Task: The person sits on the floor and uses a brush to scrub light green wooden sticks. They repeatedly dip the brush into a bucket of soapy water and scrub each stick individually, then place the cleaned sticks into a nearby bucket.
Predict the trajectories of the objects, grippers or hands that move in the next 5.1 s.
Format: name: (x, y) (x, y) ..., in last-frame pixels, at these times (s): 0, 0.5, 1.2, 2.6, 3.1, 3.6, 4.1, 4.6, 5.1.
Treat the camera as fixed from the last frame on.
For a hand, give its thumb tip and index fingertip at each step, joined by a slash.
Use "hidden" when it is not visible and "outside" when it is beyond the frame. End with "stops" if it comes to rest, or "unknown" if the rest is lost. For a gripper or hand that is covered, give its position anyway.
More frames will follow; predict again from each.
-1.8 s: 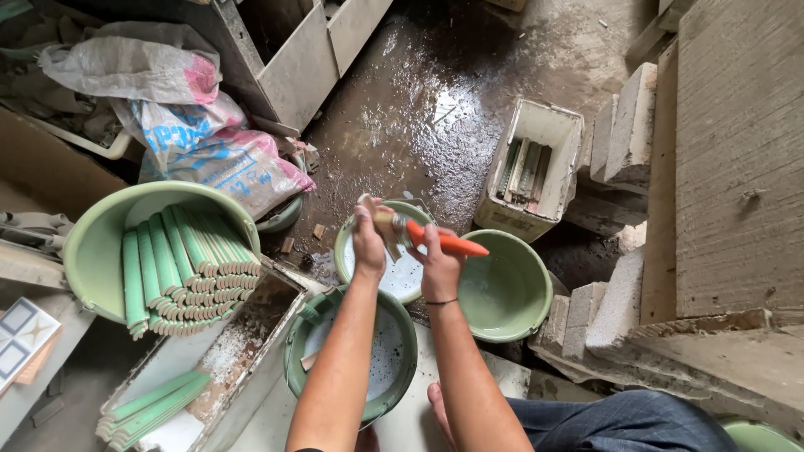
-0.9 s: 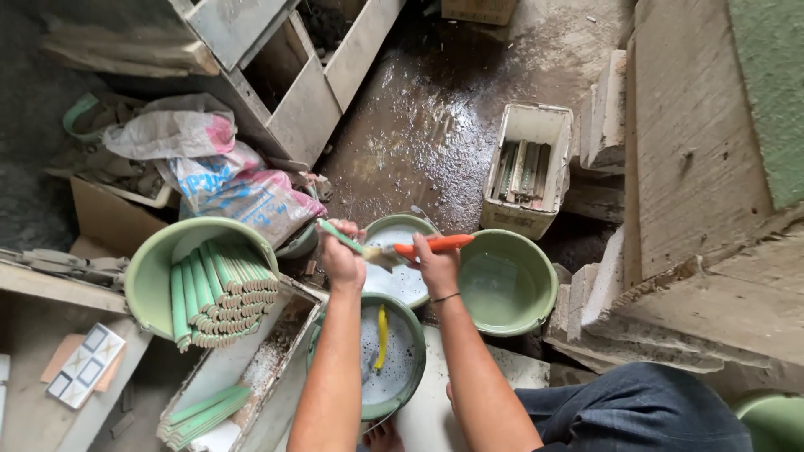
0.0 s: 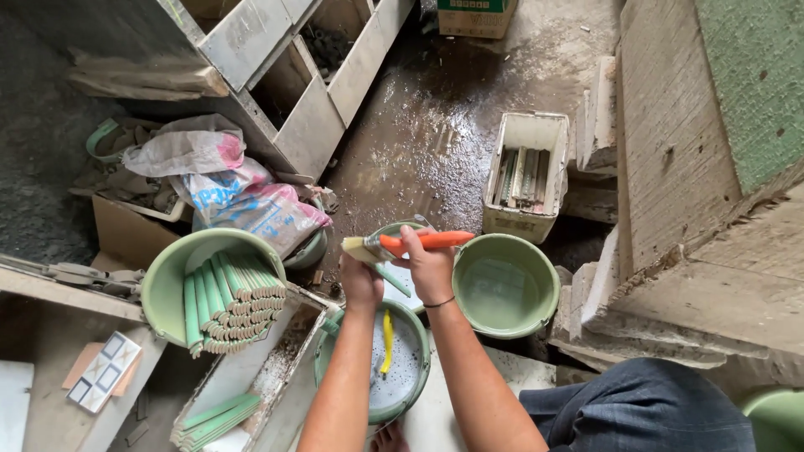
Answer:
orange-handled paintbrush: (407, 244) (406, 247) (411, 244) (418, 261) (437, 241) (431, 239) (435, 239) (442, 242) (427, 235)
light green stick with tan underside: (379, 270) (371, 263) (364, 264) (313, 296) hidden hidden hidden (395, 263) (391, 253)
left hand: (353, 243)/(368, 245) (320, 252)/(362, 225) (333, 236)/(375, 223) (318, 279)/(330, 278) (377, 247)/(382, 240) (401, 264)/(399, 258) (405, 268)/(409, 274) (392, 244)/(399, 243) (399, 241)/(404, 241)
right hand: (402, 225)/(404, 238) (401, 228)/(401, 240) (407, 229)/(410, 241) (411, 253)/(422, 258) (434, 226)/(437, 234) (434, 226)/(435, 235) (439, 225)/(439, 234) (447, 226)/(445, 237) (424, 218)/(425, 228)

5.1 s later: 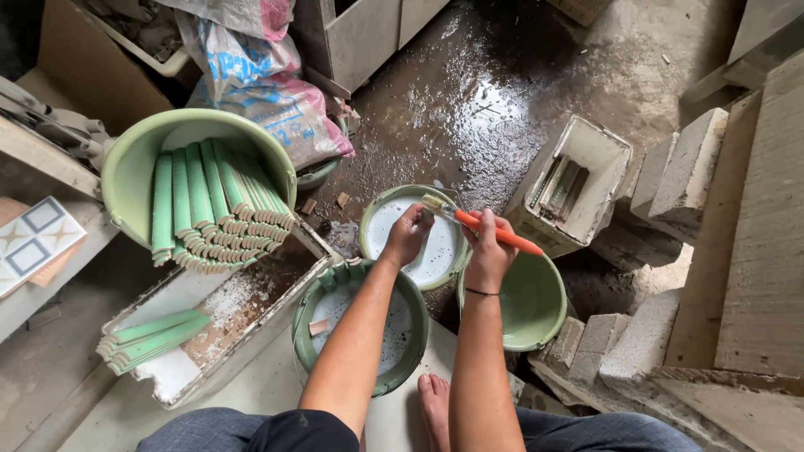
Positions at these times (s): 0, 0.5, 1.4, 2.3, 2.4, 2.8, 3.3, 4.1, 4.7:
orange-handled paintbrush: (480, 225) (483, 230) (475, 227) (466, 236) (465, 241) (459, 239) (443, 247) (462, 228) (458, 230)
light green stick with tan underside: (418, 222) (417, 225) (415, 231) (409, 226) (403, 221) (398, 224) (403, 240) (422, 235) (413, 235)
left hand: (435, 214)/(436, 215) (441, 247)/(442, 245) (428, 237)/(438, 229) (417, 228)/(434, 211) (415, 223)/(426, 203) (403, 206)/(403, 191) (377, 196)/(402, 196) (419, 196)/(434, 180) (395, 188)/(427, 192)
right hand: (485, 206)/(479, 215) (480, 212)/(480, 223) (475, 208)/(473, 220) (471, 219)/(469, 229) (462, 230)/(464, 236) (463, 222)/(461, 233) (438, 236)/(442, 241) (467, 217)/(465, 227) (457, 214)/(456, 222)

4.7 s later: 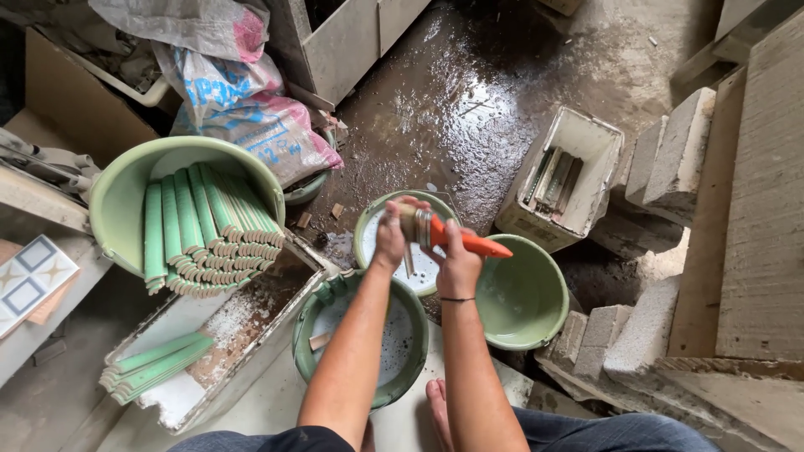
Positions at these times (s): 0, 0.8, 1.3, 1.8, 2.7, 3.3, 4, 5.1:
orange-handled paintbrush: (452, 236) (460, 229) (449, 229) (436, 230) (449, 246) (457, 237) (453, 233) (451, 233)
light green stick with tan underside: (407, 245) (416, 233) (408, 228) (396, 215) (394, 216) (410, 239) (413, 243) (409, 223)
left hand: (385, 199)/(418, 201) (400, 192)/(430, 195) (377, 185)/(411, 188) (355, 180)/(389, 180) (361, 181)/(394, 175) (389, 193)/(421, 193) (385, 193)/(416, 198) (385, 190)/(393, 179)
right hand: (449, 221)/(450, 228) (458, 213)/(456, 218) (445, 211)/(444, 217) (427, 213)/(429, 218) (440, 231)/(442, 236) (454, 218)/(452, 226) (448, 220)/(448, 225) (439, 221)/(444, 223)

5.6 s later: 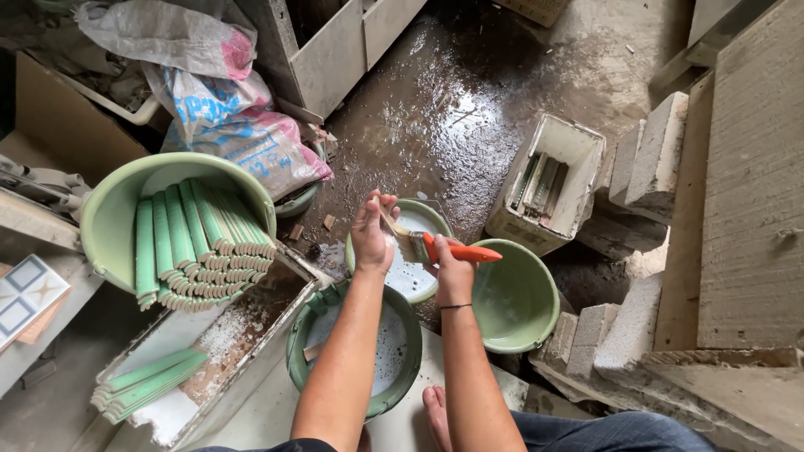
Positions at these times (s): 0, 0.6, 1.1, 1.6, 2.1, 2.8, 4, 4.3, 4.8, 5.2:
orange-handled paintbrush: (443, 246) (452, 233) (460, 235) (466, 237) (461, 234) (450, 242) (449, 253) (432, 259) (433, 260) (448, 249)
light green stick with tan underside: (394, 231) (407, 240) (406, 247) (403, 227) (405, 229) (408, 232) (368, 224) (373, 220) (360, 217) (355, 211)
left hand: (371, 200)/(375, 190) (392, 211)/(398, 201) (391, 209)/(416, 209) (385, 201)/(428, 210) (395, 208)/(426, 233) (378, 205)/(419, 217) (296, 189)/(330, 201) (350, 183)/(369, 196) (343, 205)/(359, 196) (343, 199)/(351, 189)
right hand: (437, 235)/(442, 239) (444, 220)/(445, 224) (450, 219)/(451, 225) (455, 223)/(456, 229) (449, 216)/(451, 224) (441, 224)/(438, 231) (438, 244)/(439, 241) (417, 245)/(423, 246) (423, 252)/(427, 256) (454, 236)/(449, 246)

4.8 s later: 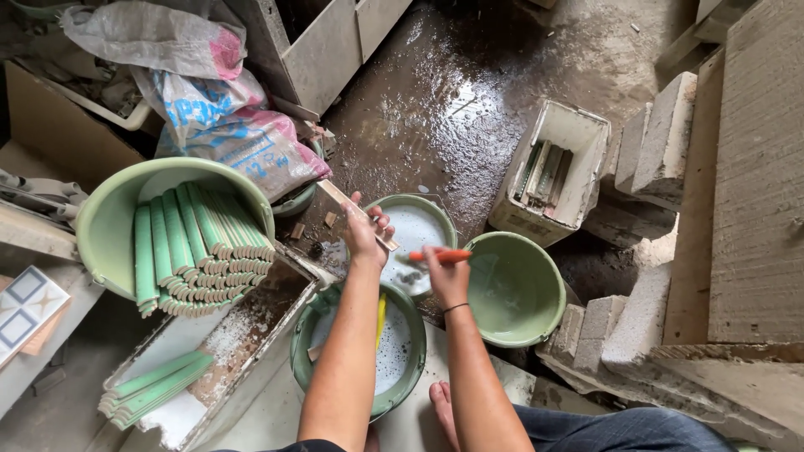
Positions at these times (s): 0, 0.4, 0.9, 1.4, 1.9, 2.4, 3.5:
orange-handled paintbrush: (435, 256) (449, 245) (465, 250) (466, 245) (460, 243) (470, 247) (481, 245)
left hand: (341, 204)/(357, 194) (340, 197)/(348, 187) (348, 195)/(351, 185) (350, 195)/(354, 188) (351, 196)/(356, 187) (350, 193)/(356, 185) (360, 190)/(364, 181)
right hand: (424, 248)/(428, 252) (455, 231)/(450, 242) (469, 240)/(465, 248) (473, 228)/(468, 240) (465, 230)/(462, 240) (476, 234)/(470, 246) (486, 233)/(483, 242)

